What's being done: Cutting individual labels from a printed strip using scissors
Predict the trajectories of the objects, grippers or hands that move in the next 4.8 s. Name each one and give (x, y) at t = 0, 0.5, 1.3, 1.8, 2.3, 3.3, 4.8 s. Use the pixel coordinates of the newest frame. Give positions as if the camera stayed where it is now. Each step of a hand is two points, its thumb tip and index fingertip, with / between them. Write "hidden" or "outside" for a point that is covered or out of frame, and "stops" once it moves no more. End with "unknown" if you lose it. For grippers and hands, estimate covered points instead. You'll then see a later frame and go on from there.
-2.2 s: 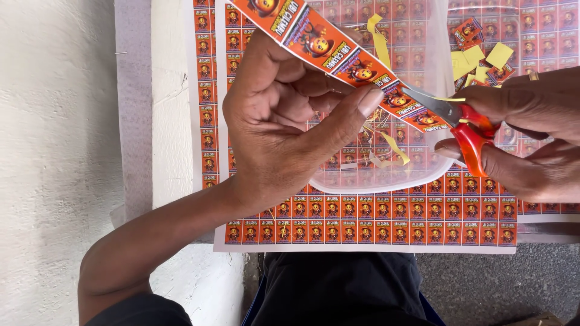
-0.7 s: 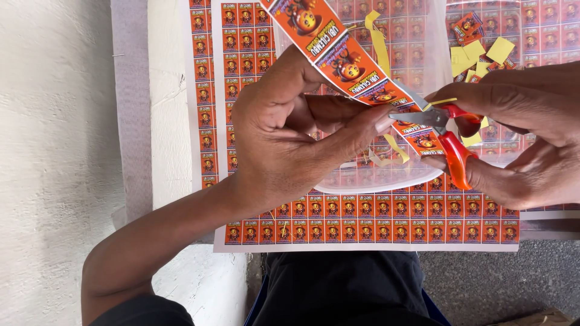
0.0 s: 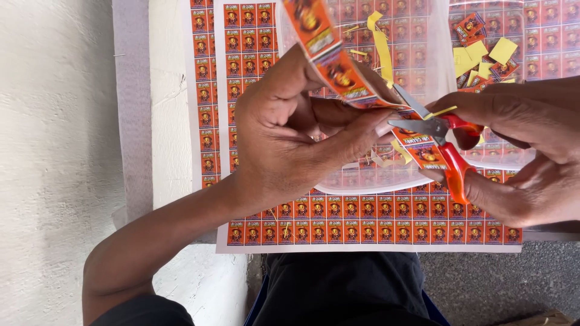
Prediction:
strip of orange printed labels: (367, 92) (366, 81) (363, 83) (363, 79) (364, 80) (362, 80) (373, 85)
red-handled scissors: (440, 129) (439, 118) (438, 117) (441, 117) (442, 117) (447, 117) (440, 122)
left hand: (386, 126)/(368, 79) (386, 125)/(368, 67) (383, 118)/(366, 66) (386, 120)/(360, 61) (384, 120)/(358, 62) (385, 121)/(355, 65) (376, 119)/(360, 82)
right hand: (434, 152)/(429, 101) (434, 145)/(431, 97) (435, 150)/(427, 103) (442, 145)/(438, 95) (442, 141)/(422, 102) (451, 155)/(439, 129) (437, 149)/(428, 104)

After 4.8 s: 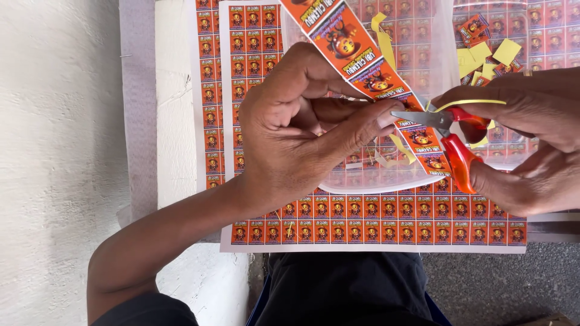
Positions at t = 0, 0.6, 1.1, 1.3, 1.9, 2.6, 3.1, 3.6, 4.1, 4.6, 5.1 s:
red-handled scissors: (444, 121) (442, 121) (443, 121) (443, 121) (445, 119) (446, 120) (446, 120) (448, 122) (450, 117) (456, 131) (448, 126)
left hand: (382, 117)/(366, 81) (385, 124)/(361, 86) (386, 120)/(363, 82) (388, 119)/(360, 85) (387, 120)/(361, 76) (389, 120)/(364, 73) (389, 118)/(362, 74) (391, 121)/(360, 81) (386, 131)/(354, 72) (373, 102)/(353, 80) (391, 135)/(370, 101)
right hand: (441, 148)/(433, 103) (441, 138)/(427, 108) (445, 147)/(429, 109) (445, 144)/(428, 119) (468, 125)/(453, 106) (453, 132)/(437, 113) (451, 134)/(436, 122) (451, 132)/(437, 129) (452, 135)/(438, 138) (453, 176)/(446, 120) (447, 147)/(440, 116)

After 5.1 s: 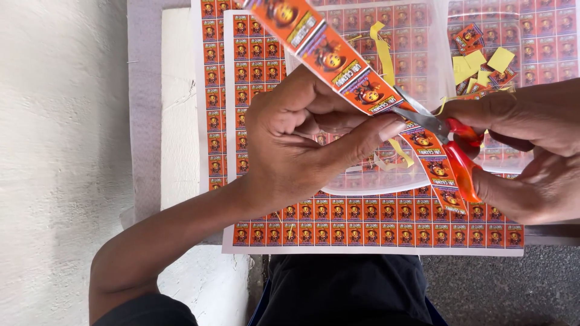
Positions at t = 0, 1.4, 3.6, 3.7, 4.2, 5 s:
strip of orange printed labels: (373, 98) (372, 99) (377, 106) (378, 106) (369, 100) (353, 75)
red-handled scissors: (443, 129) (441, 129) (440, 133) (440, 133) (453, 127) (485, 93)
left hand: (389, 136)/(369, 104) (392, 137)/(370, 100) (396, 141)/(381, 103) (399, 140)/(385, 106) (393, 136)/(366, 105) (353, 85)/(326, 60)
right hand: (443, 150)/(435, 120) (437, 146)/(439, 115) (449, 150)/(438, 130) (452, 149)/(433, 137) (461, 157)/(431, 116) (446, 140)/(450, 90)

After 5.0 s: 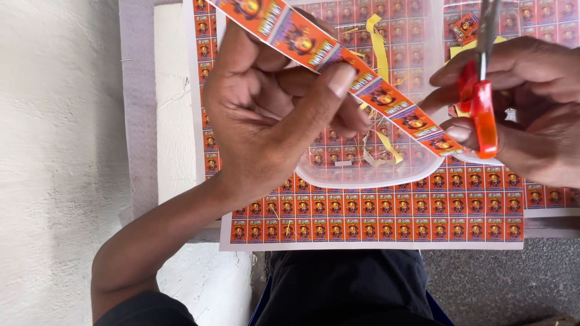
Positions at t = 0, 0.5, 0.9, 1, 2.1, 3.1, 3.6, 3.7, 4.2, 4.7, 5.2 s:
strip of orange printed labels: (340, 65) (349, 70) (357, 68) (404, 59) (380, 93) (377, 88) (371, 85) (372, 89) (367, 93) (375, 101) (376, 102)
red-handled scissors: (480, 81) (510, 64) (466, 96) (499, 95) (472, 146) (555, 30) (526, 48) (499, 76) (444, 120) (434, 121) (432, 121)
left hand: (341, 76)/(313, 51) (366, 91)/(350, 61) (370, 94)/(355, 76) (356, 85)/(346, 78) (380, 121)/(373, 79) (375, 114)/(372, 75) (354, 90)/(343, 66) (349, 85)/(338, 65) (363, 109)/(356, 83) (378, 133)/(358, 116) (380, 133)/(365, 109)
right hand: (441, 132)/(445, 80) (458, 132)/(485, 69) (423, 138)/(439, 90) (442, 139)/(452, 89) (442, 180)/(431, 140) (489, 50)/(524, 19) (485, 121)/(506, 36) (471, 137)/(481, 52) (454, 167)/(427, 96) (445, 168)/(413, 106) (434, 160)/(423, 98)

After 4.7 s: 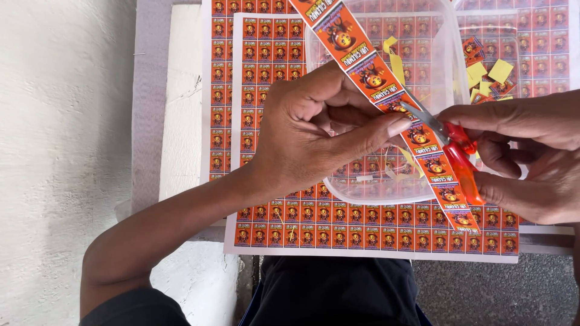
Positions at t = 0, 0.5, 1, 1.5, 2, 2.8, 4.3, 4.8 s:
left hand: (400, 137)/(380, 121) (400, 138)/(388, 114) (403, 140)/(383, 120) (401, 140)/(384, 116) (400, 140)/(375, 125) (400, 140)/(373, 126) (399, 138)/(384, 114) (382, 112)/(365, 89)
right hand: (452, 178)/(425, 117) (442, 171)/(435, 110) (445, 167)/(435, 107) (439, 163)/(433, 110) (437, 154)/(428, 110) (441, 148)/(426, 113) (432, 150)/(420, 128) (443, 146)/(428, 116)

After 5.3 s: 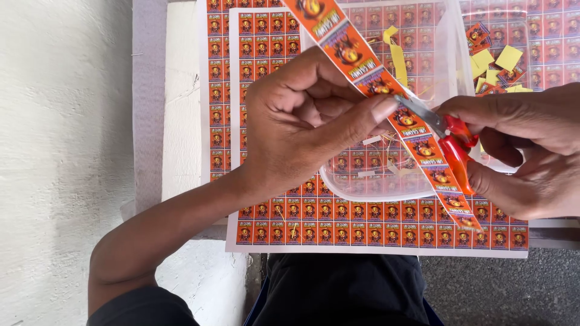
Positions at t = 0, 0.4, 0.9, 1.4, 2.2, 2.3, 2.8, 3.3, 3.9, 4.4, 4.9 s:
strip of orange printed labels: (397, 109) (397, 112) (395, 113) (394, 112) (392, 109) (392, 110) (392, 108) (391, 108) (402, 105) (388, 101) (395, 110)
left hand: (386, 114)/(365, 104) (399, 133)/(391, 112) (400, 133)/(394, 107) (399, 132)/(394, 106) (398, 130)/(392, 105) (398, 131)/(391, 108) (398, 130)/(391, 104) (399, 130)/(391, 105) (398, 135)/(385, 96) (376, 98)/(362, 83) (395, 128)/(381, 115)
right hand: (442, 151)/(431, 110) (446, 152)/(427, 114) (454, 154)/(431, 108) (442, 147)/(430, 112) (443, 139)/(430, 114) (444, 141)/(429, 115) (442, 139)/(429, 109) (430, 144)/(422, 114) (433, 141)/(422, 127) (454, 150)/(438, 157) (450, 153)/(430, 115)

